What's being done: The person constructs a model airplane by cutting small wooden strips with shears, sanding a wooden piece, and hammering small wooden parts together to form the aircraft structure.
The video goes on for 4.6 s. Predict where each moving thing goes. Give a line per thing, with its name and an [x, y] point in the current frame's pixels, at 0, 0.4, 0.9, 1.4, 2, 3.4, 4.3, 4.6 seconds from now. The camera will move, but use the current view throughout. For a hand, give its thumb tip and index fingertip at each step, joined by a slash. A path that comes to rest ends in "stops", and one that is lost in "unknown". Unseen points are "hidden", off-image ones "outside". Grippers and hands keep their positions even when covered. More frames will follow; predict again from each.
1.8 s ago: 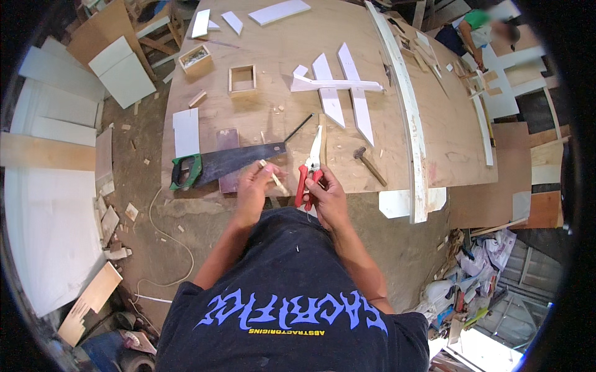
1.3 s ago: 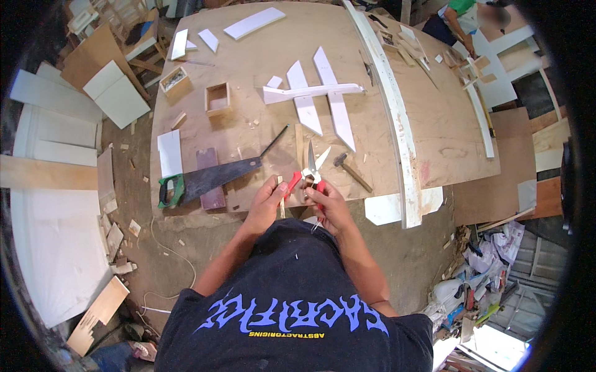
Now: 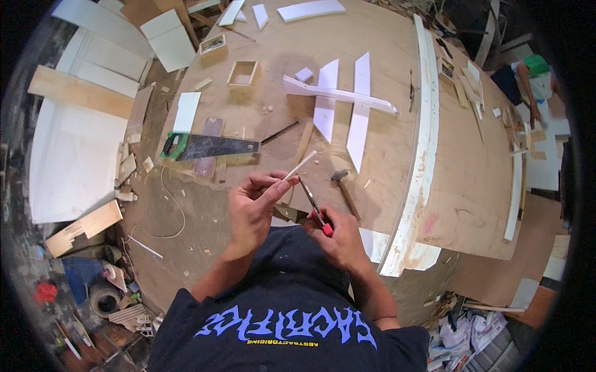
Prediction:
red-handled shears: [318, 213] [273, 193] [219, 167] [208, 156] [229, 139] [207, 152] [212, 162] [215, 175]
small wooden strip: [292, 172] [243, 150] [194, 129] [192, 115] [211, 101] [183, 113] [178, 123] [191, 134]
left hand: [282, 186]/[278, 180] [232, 161]/[231, 153] [184, 141]/[185, 131] [183, 129]/[184, 119] [203, 109]/[207, 103] [179, 121]/[172, 113] [179, 129]/[171, 123] [189, 138]/[183, 131]
right hand: [305, 228]/[315, 218] [258, 201]/[275, 192] [208, 173]/[223, 171] [198, 162]/[213, 163] [216, 142]/[232, 147] [193, 157]/[208, 169] [198, 166]/[211, 177] [201, 176]/[209, 197]

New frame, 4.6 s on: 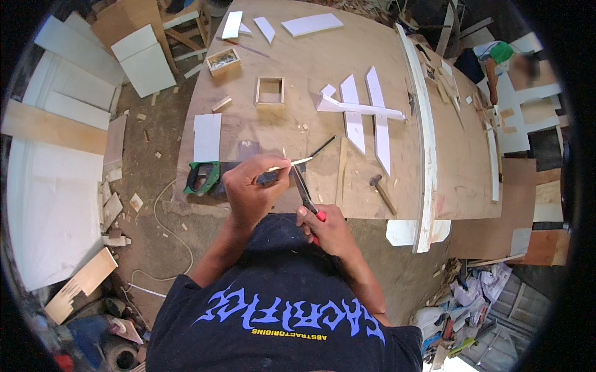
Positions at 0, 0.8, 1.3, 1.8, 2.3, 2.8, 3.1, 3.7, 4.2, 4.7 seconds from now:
red-handled shears: [309, 204] [378, 220] [402, 226] [404, 231] [403, 221] [369, 210] [342, 205] [307, 202] [304, 182] [299, 175]
small wooden strip: [291, 164] [371, 183] [403, 203] [403, 208] [394, 192] [348, 175] [314, 172] [281, 164] [280, 142] [269, 134]
left hand: [283, 169]/[282, 161] [363, 189]/[360, 183] [396, 208]/[398, 205] [396, 215]/[401, 213] [388, 196]/[389, 192] [346, 181]/[344, 160] [313, 178]/[316, 164] [274, 170]/[283, 158] [277, 144]/[283, 135] [263, 140]/[271, 126]
right hand: [298, 208]/[302, 227] [373, 230]/[368, 227] [400, 237]/[395, 236] [403, 239]/[399, 242] [400, 227]/[396, 238] [364, 217]/[362, 225] [335, 214]/[338, 222] [311, 199]/[291, 216] [310, 171]/[290, 202] [305, 167]/[289, 195]

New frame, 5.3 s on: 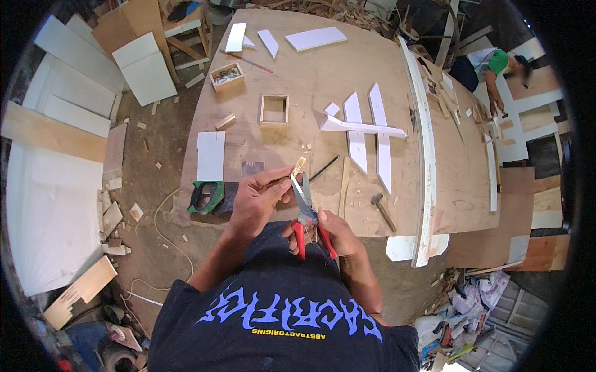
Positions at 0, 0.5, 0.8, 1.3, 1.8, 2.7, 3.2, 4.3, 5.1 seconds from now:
red-handled shears: [307, 215] [313, 223] [311, 222] [308, 224] [307, 227] [305, 223] [303, 222] [305, 218] [305, 216]
small wooden strip: [292, 173] [302, 184] [302, 178] [297, 180] [296, 184] [299, 181] [297, 180] [302, 177] [302, 176]
left hand: [286, 183]/[294, 166] [296, 191]/[304, 176] [293, 189]/[301, 175] [289, 193]/[295, 179] [287, 197]/[296, 185] [287, 194]/[299, 182] [286, 194]/[296, 183] [292, 193]/[301, 182] [296, 195]/[303, 183]
right hand: [323, 205]/[289, 228] [323, 217]/[298, 242] [324, 218]/[290, 233] [321, 218]/[290, 235] [321, 217]/[289, 242] [318, 216]/[289, 239] [313, 215]/[290, 241] [314, 214]/[291, 231] [315, 212]/[290, 230]

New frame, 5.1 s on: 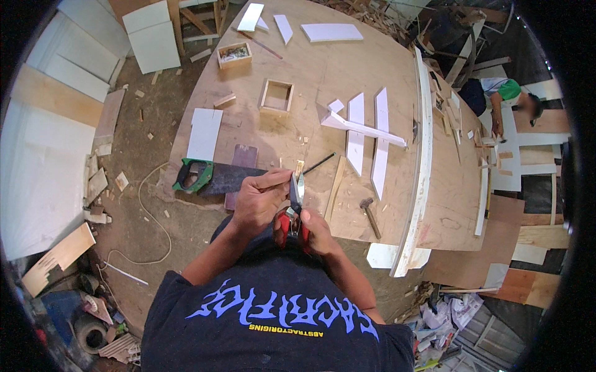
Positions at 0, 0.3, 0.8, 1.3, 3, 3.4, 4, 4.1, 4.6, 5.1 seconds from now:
red-handled shears: [294, 211] [292, 211] [291, 210] [288, 210] [320, 194] [336, 190] [337, 202] [336, 209] [353, 233] [372, 243]
small wooden strip: [298, 170] [296, 170] [294, 169] [291, 169] [296, 178] [288, 187] [300, 187] [302, 184] [347, 204] [374, 218]
left hand: [288, 189]/[297, 177] [286, 189]/[295, 176] [281, 189]/[292, 175] [280, 187]/[289, 175] [286, 188]/[294, 172] [290, 191]/[295, 171] [304, 199]/[310, 189] [303, 199]/[311, 190] [338, 221]/[347, 204] [363, 234]/[375, 221]
right hand: [306, 210]/[277, 223] [305, 209]/[275, 225] [302, 207]/[274, 224] [297, 208]/[272, 228] [304, 200]/[302, 189] [309, 194]/[313, 183] [313, 204]/[312, 196] [317, 211]/[320, 202] [346, 235]/[357, 231] [364, 246]/[375, 245]

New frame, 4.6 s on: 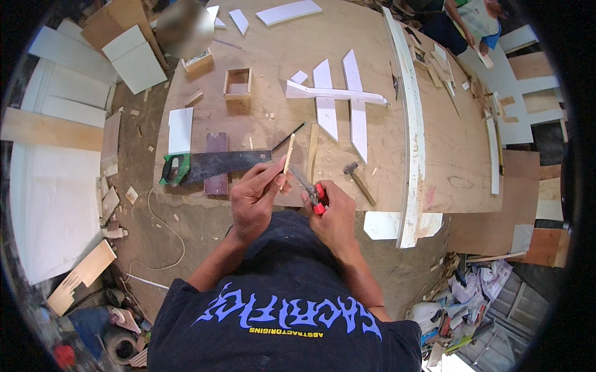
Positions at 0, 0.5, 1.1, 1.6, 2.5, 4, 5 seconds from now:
red-handled shears: [313, 193] [344, 204] [369, 204] [364, 204] [359, 200] [327, 181] [332, 180]
small wooden strip: [288, 158] [326, 170] [337, 179] [341, 179] [335, 174] [298, 181] [308, 175]
left hand: [282, 178]/[286, 158] [318, 191]/[325, 172] [336, 196]/[335, 183] [340, 195]/[340, 182] [332, 191]/[333, 181] [282, 188]/[288, 178] [302, 187]/[303, 182]
right hand: [305, 195]/[318, 190] [332, 207]/[347, 205] [357, 210]/[365, 202] [360, 209]/[367, 199] [358, 208]/[362, 199] [305, 178]/[306, 179] [322, 189]/[334, 174]

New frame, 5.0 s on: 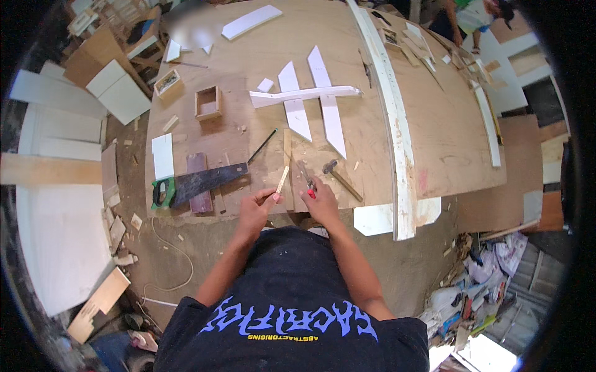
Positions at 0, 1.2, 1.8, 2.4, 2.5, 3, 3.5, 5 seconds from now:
red-handled shears: [309, 183] [303, 172] stops
small wooden strip: [281, 182] [218, 180] [232, 194] [205, 176] [203, 176] [200, 181] [196, 189] [196, 177]
green-handled hand saw: [194, 183] [193, 187] [196, 175] [188, 159] stops
left hand: [277, 195]/[279, 190] [199, 204]/[187, 178] [192, 194]/[183, 168] [212, 208]/[195, 187] [217, 209]/[196, 189] [220, 201]/[195, 194] stops
right hand: [300, 193]/[312, 176] [216, 185]/[220, 180] [230, 198]/[235, 192] [209, 182]/[206, 175] [207, 182]/[204, 176] [206, 184]/[200, 177] [204, 190]/[196, 188] [205, 177]/[194, 177]

